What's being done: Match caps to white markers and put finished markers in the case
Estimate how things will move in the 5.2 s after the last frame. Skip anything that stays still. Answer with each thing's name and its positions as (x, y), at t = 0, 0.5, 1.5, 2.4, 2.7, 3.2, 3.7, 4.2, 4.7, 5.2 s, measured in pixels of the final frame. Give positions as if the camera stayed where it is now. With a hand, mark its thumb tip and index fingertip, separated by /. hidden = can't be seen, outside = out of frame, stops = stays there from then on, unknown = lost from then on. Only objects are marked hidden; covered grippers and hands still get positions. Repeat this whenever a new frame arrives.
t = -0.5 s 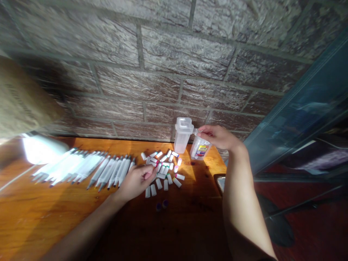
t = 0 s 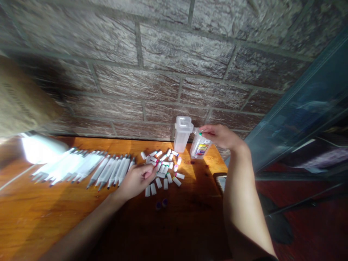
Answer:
left hand: (156, 169)/(144, 179) (156, 170)/(143, 179) (156, 170)/(143, 178) (156, 170)/(143, 179) (156, 170)/(144, 179) (156, 170)/(144, 179) (156, 170)/(144, 179) (157, 170)/(144, 179) (151, 166)/(139, 175) (140, 158)/(140, 159)
right hand: (203, 135)/(197, 134) (204, 135)/(198, 135) (202, 135)/(197, 136) (203, 135)/(198, 134) (203, 133)/(198, 132) (201, 133)/(198, 133) (201, 134)/(198, 135) (201, 132)/(197, 133) (204, 111)/(208, 124) (174, 158)/(177, 168)

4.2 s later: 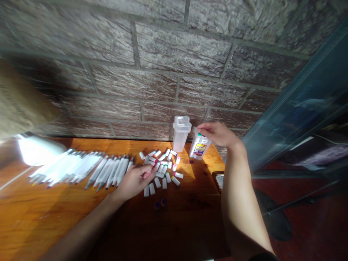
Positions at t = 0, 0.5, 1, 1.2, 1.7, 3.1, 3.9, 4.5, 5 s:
white marker with pink tips: hidden hidden (123, 181) (123, 181) (123, 181) (130, 170) (138, 167) (140, 168) (143, 169)
left hand: (155, 170)/(142, 179) (149, 166)/(138, 175) (138, 158)/(138, 159) (121, 155)/(118, 160) (124, 164)/(121, 170) (132, 165)/(125, 174) (139, 165)/(141, 164) (144, 170)/(146, 164) (146, 172)/(147, 167)
right hand: (199, 131)/(196, 132) (201, 110)/(205, 123) (172, 157)/(176, 167) (171, 159)/(174, 168) (172, 158)/(173, 168) (163, 212)/(156, 194) (161, 173)/(159, 171) (173, 167)/(173, 165) (174, 165)/(173, 163)

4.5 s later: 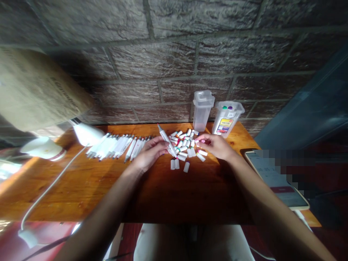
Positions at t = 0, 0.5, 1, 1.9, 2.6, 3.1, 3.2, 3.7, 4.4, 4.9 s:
white marker with pink tips: (166, 141) (169, 142) (171, 143) (166, 140) (157, 135) (155, 135) (154, 136) (157, 137) (166, 141) (172, 147)
left hand: (169, 144)/(170, 140) (171, 146)/(171, 142) (176, 150)/(174, 147) (169, 143)/(169, 143) (160, 135)/(160, 136) (158, 135)/(159, 136) (158, 134)/(159, 136) (162, 136)/(162, 139) (172, 145)/(172, 143) (177, 155)/(176, 149)
right hand: (196, 144)/(195, 143) (196, 143)/(196, 141) (195, 142)/(196, 137) (193, 139)/(192, 138) (186, 165)/(184, 162) (184, 159)/(183, 162) (186, 152)/(183, 154) (190, 139)/(186, 141) (188, 142)/(184, 136) (183, 145)/(185, 140)

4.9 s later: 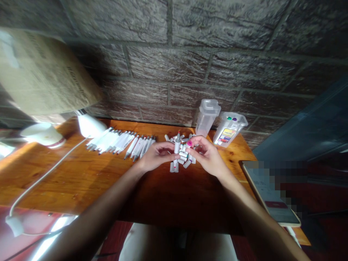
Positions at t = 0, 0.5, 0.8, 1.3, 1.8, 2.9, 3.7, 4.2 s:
white marker with pink tips: (177, 150) (173, 144) (169, 140) (170, 140) (169, 140) (158, 132) stops
pink-topped cap: (189, 145) (189, 171) (185, 176) stops
pink-topped cap: hidden hidden hidden (200, 156) (199, 150) (192, 175) stops
left hand: (180, 158)/(180, 152) (177, 153)/(175, 148) (175, 146)/(172, 143) (174, 146)/(172, 144) (173, 146)/(171, 143) (165, 134)/(161, 133) stops
right hand: (188, 149)/(189, 145) (187, 177)/(187, 173) (187, 183)/(186, 178) (200, 160)/(201, 160) (202, 157)/(197, 149) (198, 175)/(194, 167) (178, 142)/(178, 141) (175, 146)/(174, 145)

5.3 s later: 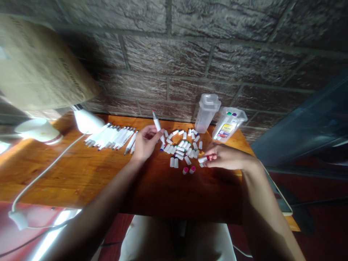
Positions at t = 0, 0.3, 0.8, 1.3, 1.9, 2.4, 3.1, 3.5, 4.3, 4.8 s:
red-topped cap: (203, 159) (201, 163) (197, 166) (197, 168) (201, 171) (199, 168) stops
red-topped cap: (210, 157) (208, 161) (205, 163) (201, 161) (203, 163) (205, 164) (206, 164) (206, 163) (202, 163) (202, 163)
right hand: (204, 165)/(206, 167) (207, 169)/(205, 169) (205, 171)/(196, 164) (199, 170)/(196, 169) (201, 169)/(197, 162) (202, 174)/(197, 166) (201, 172)/(196, 168) (210, 170)/(201, 165) (183, 140)/(177, 137) (172, 137)/(170, 137)

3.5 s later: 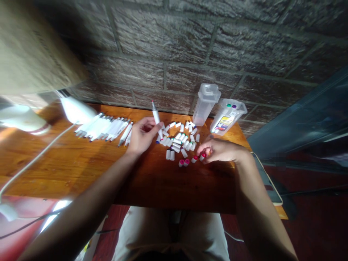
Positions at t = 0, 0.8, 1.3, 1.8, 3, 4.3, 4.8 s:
red-topped cap: hidden hidden (168, 130) (196, 136) (204, 157) stops
right hand: (206, 163)/(198, 159) (180, 132)/(173, 129) (169, 129)/(166, 129) (194, 141)/(190, 136) (197, 136)/(197, 136) (197, 139)/(197, 137) (196, 139)/(194, 135)

